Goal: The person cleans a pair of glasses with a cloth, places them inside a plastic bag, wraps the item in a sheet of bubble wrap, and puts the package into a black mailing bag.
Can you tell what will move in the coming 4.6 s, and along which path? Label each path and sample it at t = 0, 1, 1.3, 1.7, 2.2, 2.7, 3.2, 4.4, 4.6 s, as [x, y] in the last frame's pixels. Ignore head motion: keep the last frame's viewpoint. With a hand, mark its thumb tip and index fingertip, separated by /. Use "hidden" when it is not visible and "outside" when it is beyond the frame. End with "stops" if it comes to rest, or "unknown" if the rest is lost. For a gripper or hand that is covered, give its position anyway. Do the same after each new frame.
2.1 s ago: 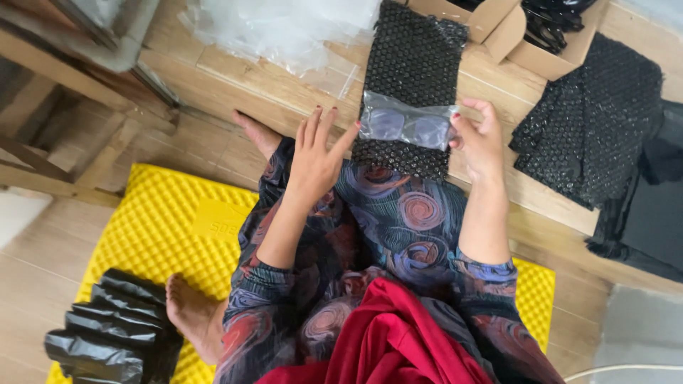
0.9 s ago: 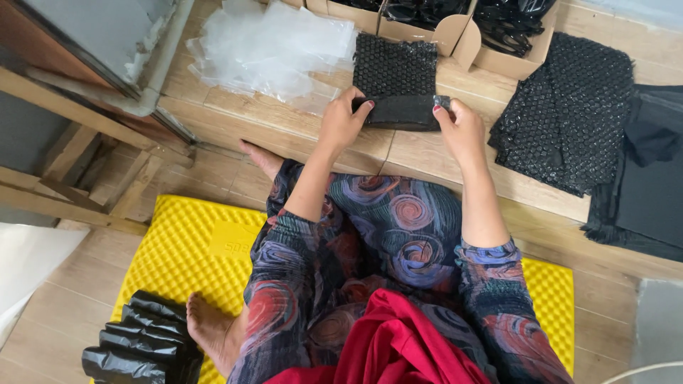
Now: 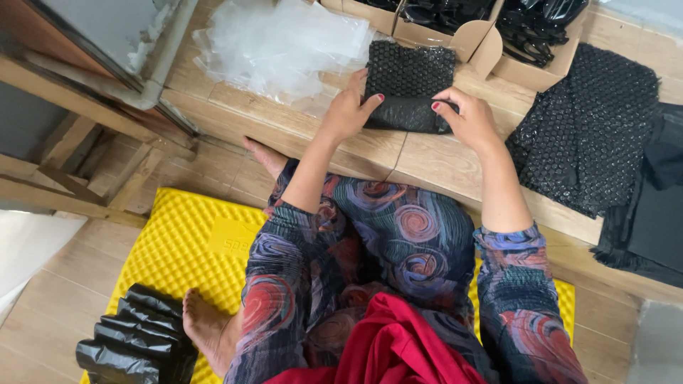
black bubble wrap sheet: [409, 94] [415, 92] [414, 98] [422, 115] [426, 140] [439, 149] [445, 144] [495, 145] [497, 133]
left hand: [381, 96]/[366, 69] [398, 112]/[385, 97] [362, 134]/[362, 138] [365, 112]/[399, 136] [394, 122]/[402, 133] [416, 142]/[420, 124] [416, 153]/[420, 131] [470, 124]/[468, 110] [503, 144]/[490, 134]
right hand: [435, 104]/[433, 105] [427, 128]/[426, 109] [437, 124]/[434, 115] [444, 132]/[440, 126] [452, 141]/[447, 144] [465, 130]/[456, 126] [479, 134]/[478, 131] [532, 172]/[532, 159] [538, 164]/[542, 153]

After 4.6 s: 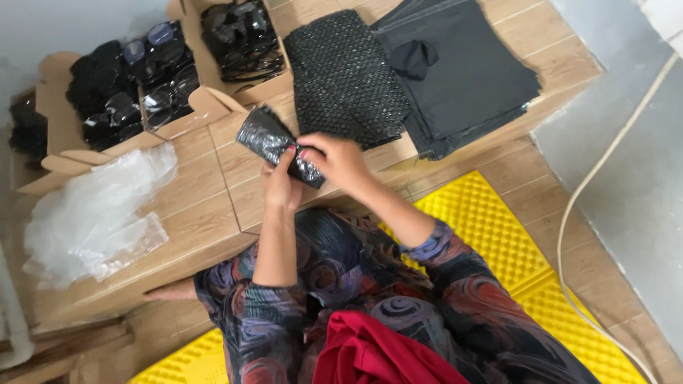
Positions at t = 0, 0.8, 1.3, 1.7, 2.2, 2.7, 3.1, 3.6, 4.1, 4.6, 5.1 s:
black bubble wrap sheet: [277, 145] [265, 159] [255, 167] stops
black mailing bag: [461, 69] [461, 69] [461, 69] [461, 69] [461, 69] [462, 73] [431, 122] [332, 230] [212, 158] [240, 201] [253, 209]
small black cloth: [412, 59] [326, 86] [324, 91] stops
left hand: [294, 145]/[285, 143] [271, 161]/[253, 158] [383, 145]/[373, 109] [406, 146]/[400, 113] [405, 150]/[402, 124] [429, 132]/[426, 123] [408, 144]/[402, 125] [277, 268]/[282, 232] [148, 276]/[168, 259] [221, 262]/[162, 271] [246, 269]/[204, 248]
right hand: [306, 149]/[300, 140] [360, 73]/[353, 61] [430, 86]/[426, 82] [431, 111]/[426, 98] [441, 148]/[437, 124] [444, 124]/[446, 115] [389, 192]/[385, 186] [330, 181]/[320, 170] [249, 163]/[253, 161] [272, 200]/[270, 194] [305, 226]/[298, 203]

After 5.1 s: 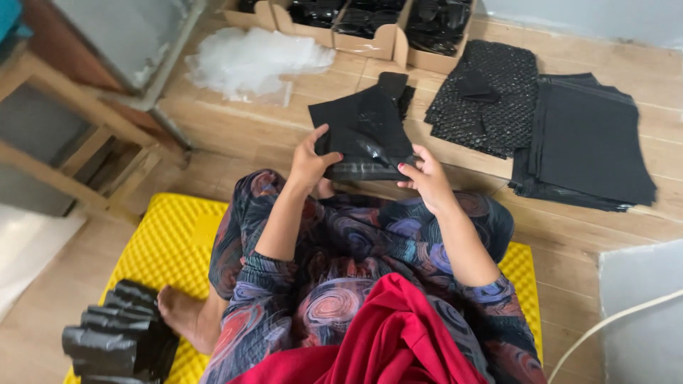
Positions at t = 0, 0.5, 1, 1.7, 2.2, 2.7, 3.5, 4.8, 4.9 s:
black bubble wrap sheet: [396, 91] [396, 91] [390, 106] [406, 97] [412, 140] [419, 148] [359, 145] [384, 138] [374, 139]
black mailing bag: [363, 133] [350, 97] [338, 65] [343, 82] [343, 82] [343, 82] [343, 82] [339, 75] [337, 70]
right hand: [401, 164]/[407, 146] [404, 106]/[405, 101] [392, 113]/[413, 94] [427, 115]/[431, 79] [441, 148]/[426, 116] [449, 140]/[435, 136] [376, 147]/[369, 130] [405, 149]/[401, 131] [397, 152]/[391, 136]

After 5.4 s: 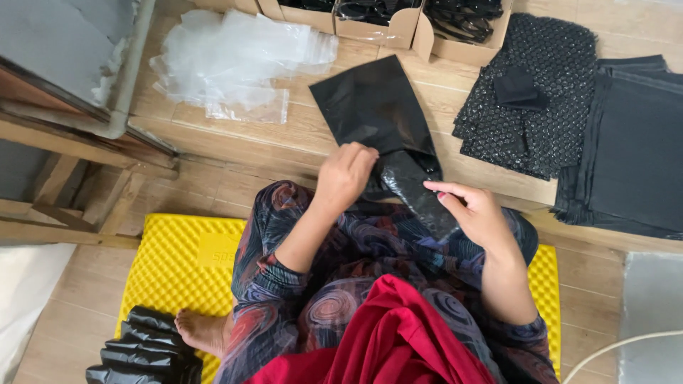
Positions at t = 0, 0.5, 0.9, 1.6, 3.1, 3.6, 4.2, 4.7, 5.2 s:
black mailing bag: [379, 123] [412, 132] [426, 141] [431, 164] [378, 126] [383, 136] [388, 143] [391, 128] [398, 121]
left hand: [376, 154]/[372, 156] [421, 201]/[418, 191] [396, 200]/[391, 180] [374, 179]/[353, 150] [334, 155]/[341, 157] [343, 160]/[354, 113] [345, 151]/[355, 137] [336, 115]/[344, 102] [352, 111]/[357, 116]
right hand: [444, 196]/[429, 183] [424, 177]/[426, 183] [418, 176]/[419, 180] [420, 186]/[419, 187] [435, 158]/[432, 159] [424, 129]/[410, 100] [424, 138]/[412, 133] [416, 102]/[408, 87] [445, 102]/[437, 109]

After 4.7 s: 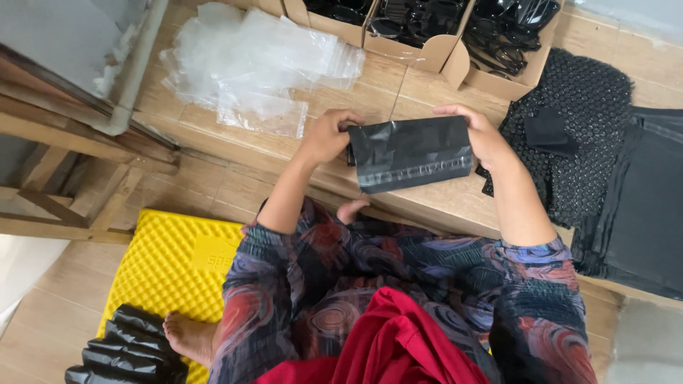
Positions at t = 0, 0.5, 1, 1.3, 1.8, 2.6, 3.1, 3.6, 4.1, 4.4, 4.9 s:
black mailing bag: [410, 153] [417, 144] [426, 147] [422, 149] [425, 149] [400, 165] [403, 190] [430, 176] [424, 184] [424, 177] [428, 176]
left hand: [355, 134]/[364, 121] [372, 131]/[374, 134] [360, 155]/[371, 149] [369, 169]/[368, 166] [367, 157]/[368, 162] [336, 168]/[337, 181] [362, 193]/[357, 193] [395, 203]/[395, 194] [382, 205]/[370, 191] [387, 174]/[376, 165] [388, 165]/[377, 153]
right hand: [441, 132]/[434, 115] [469, 131]/[459, 137] [466, 158]/[467, 157] [474, 154]/[474, 148] [484, 161]/[483, 161] [455, 173]/[455, 183] [445, 201]/[446, 196] [457, 193]/[466, 186] [457, 198]/[464, 193] [462, 170]/[470, 168] [480, 166]/[491, 149]

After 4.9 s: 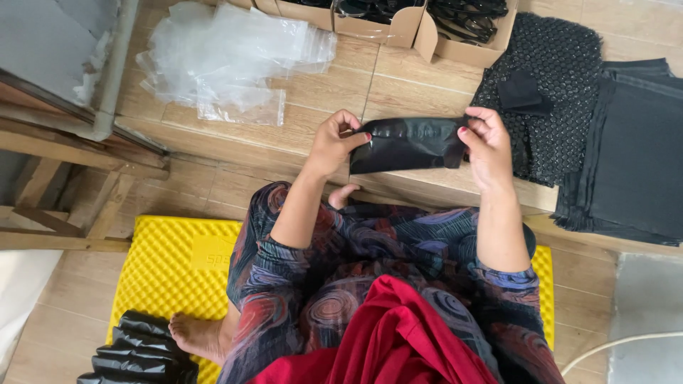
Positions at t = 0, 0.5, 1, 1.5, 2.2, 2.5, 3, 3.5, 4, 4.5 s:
black mailing bag: [409, 144] [406, 142] [426, 225] [390, 265] [389, 381] [310, 382] [201, 335] [222, 235] [181, 236] [181, 236]
left hand: [369, 138]/[357, 127] [349, 128]/[354, 133] [347, 206]/[354, 205] [382, 283]/[379, 258] outside/[366, 365] outside [136, 351]/[109, 345] [241, 247]/[209, 230] [202, 222]/[177, 207] [142, 333]/[127, 322]
right hand: [458, 127]/[467, 109] [467, 131]/[459, 131] [512, 211]/[493, 218] outside [393, 336]/[389, 331] [346, 308]/[333, 295] [232, 344]/[198, 312] [242, 248]/[229, 242] [206, 235]/[188, 213] [232, 322]/[200, 305]

